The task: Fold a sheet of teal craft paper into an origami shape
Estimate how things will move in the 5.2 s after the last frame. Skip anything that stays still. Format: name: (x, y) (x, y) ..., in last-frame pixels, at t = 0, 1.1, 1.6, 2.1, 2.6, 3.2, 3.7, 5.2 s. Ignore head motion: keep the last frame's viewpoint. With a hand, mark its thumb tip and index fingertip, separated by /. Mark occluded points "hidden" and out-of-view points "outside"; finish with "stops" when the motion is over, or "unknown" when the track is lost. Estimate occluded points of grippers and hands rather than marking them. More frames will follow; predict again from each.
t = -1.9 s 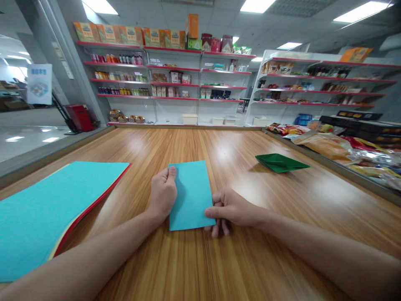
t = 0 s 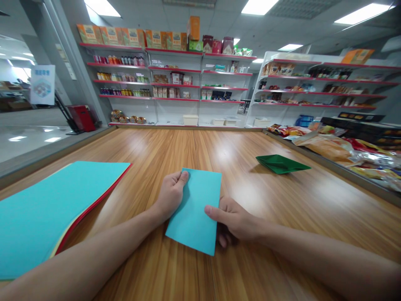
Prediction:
folded teal paper sheet: (196, 209) (195, 217) (195, 220) (195, 216) (195, 211) (197, 207) (201, 208) (198, 213)
right hand: (206, 211)/(219, 243) (217, 188)/(222, 219) (222, 179)/(229, 211) (214, 196)/(219, 225) (211, 200)/(220, 227) (211, 195)/(224, 222) (213, 185)/(221, 203) (219, 179)/(223, 203)

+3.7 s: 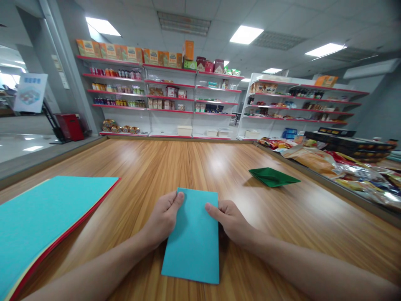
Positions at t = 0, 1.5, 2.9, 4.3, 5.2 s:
folded teal paper sheet: (194, 233) (191, 240) (188, 229) (191, 211) (189, 194)
left hand: (186, 193)/(177, 209) (188, 195)/(179, 212) (180, 190)/(174, 206) (181, 189)/(181, 200) (183, 190)/(183, 198)
right hand: (207, 206)/(216, 225) (214, 199)/(218, 225) (203, 215)/(215, 241) (202, 218)/(215, 246) (201, 215)/(218, 236)

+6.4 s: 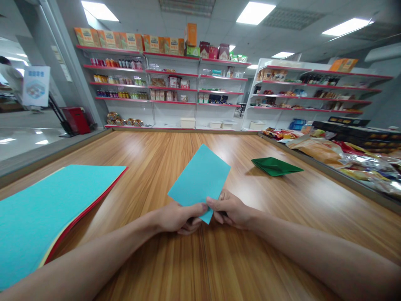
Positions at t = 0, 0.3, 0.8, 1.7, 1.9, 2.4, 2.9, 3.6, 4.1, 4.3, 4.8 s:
folded teal paper sheet: (200, 181) (206, 172) (207, 175) (206, 172) (216, 177) (215, 172) (204, 174) (214, 174) (199, 177) (197, 177) (199, 173)
left hand: (211, 204)/(193, 223) (216, 203)/(207, 226) (211, 203)/(197, 222) (205, 198)/(196, 219) (210, 202)/(201, 229) (211, 203)/(199, 222) (206, 201)/(191, 220) (211, 204)/(196, 225) (197, 198)/(180, 217) (198, 197)/(187, 217) (193, 181)/(194, 188)
right hand: (209, 200)/(222, 222) (211, 191)/(217, 211) (217, 184)/(229, 203) (227, 169)/(225, 191) (204, 205)/(212, 227) (210, 192)/(221, 212) (226, 170)/(229, 189) (211, 192)/(221, 212) (252, 155)/(253, 174) (233, 166)/(237, 187) (224, 178)/(238, 196)

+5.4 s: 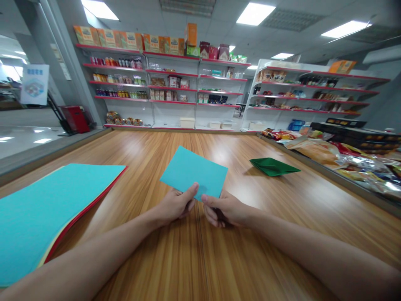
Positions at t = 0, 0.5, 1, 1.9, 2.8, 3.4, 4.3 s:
folded teal paper sheet: (194, 174) (197, 174) (196, 169) (212, 171) (222, 175) (219, 178) (221, 178)
left hand: (199, 184)/(186, 208) (176, 168)/(171, 190) (178, 169)/(178, 187) (196, 192)/(190, 200) (210, 205)/(198, 219) (202, 214)/(198, 227) (207, 211)/(200, 225)
right hand: (205, 194)/(216, 217) (202, 194)/(214, 214) (211, 182)/(215, 201) (212, 189)/(212, 200) (208, 205)/(210, 217) (209, 207)/(210, 224) (207, 207)/(209, 223)

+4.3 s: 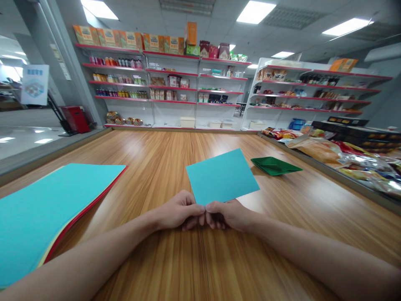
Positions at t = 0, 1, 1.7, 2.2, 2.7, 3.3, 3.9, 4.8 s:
folded teal paper sheet: (222, 178) (215, 177) (212, 176) (206, 174) (202, 174) (199, 174) (199, 172) (196, 207)
left hand: (208, 211)/(201, 226) (206, 206)/(191, 221) (203, 203)/(186, 212) (200, 201)/(184, 210) (199, 200)/(182, 211) (198, 199)/(182, 209) (202, 198)/(188, 214) (191, 176)/(198, 187)
right hand: (208, 207)/(209, 224) (212, 206)/(211, 220) (214, 201)/(216, 215) (218, 194)/(221, 206) (222, 188)/(224, 199) (227, 181)/(228, 190) (228, 175)/(228, 186) (210, 194)/(217, 208)

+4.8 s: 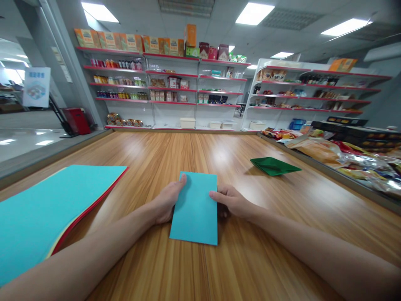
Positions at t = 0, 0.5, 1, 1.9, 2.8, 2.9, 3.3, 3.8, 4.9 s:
folded teal paper sheet: (196, 207) (194, 219) (210, 232) (208, 251) (205, 246) (206, 245) (208, 244) (209, 246) (203, 233)
left hand: (191, 177)/(198, 187) (191, 176)/(188, 195) (199, 195)/(189, 205) (207, 205)/(196, 215) (203, 201)/(190, 211) (203, 201)/(189, 212) (205, 200)/(198, 211) (206, 198)/(195, 210) (196, 188)/(186, 197)
right hand: (210, 194)/(216, 207) (212, 190)/(220, 208) (213, 183)/(220, 201) (206, 214)/(224, 220) (203, 212)/(220, 218) (202, 210)/(220, 218) (204, 209)/(221, 218) (206, 208)/(222, 217) (212, 204)/(227, 213)

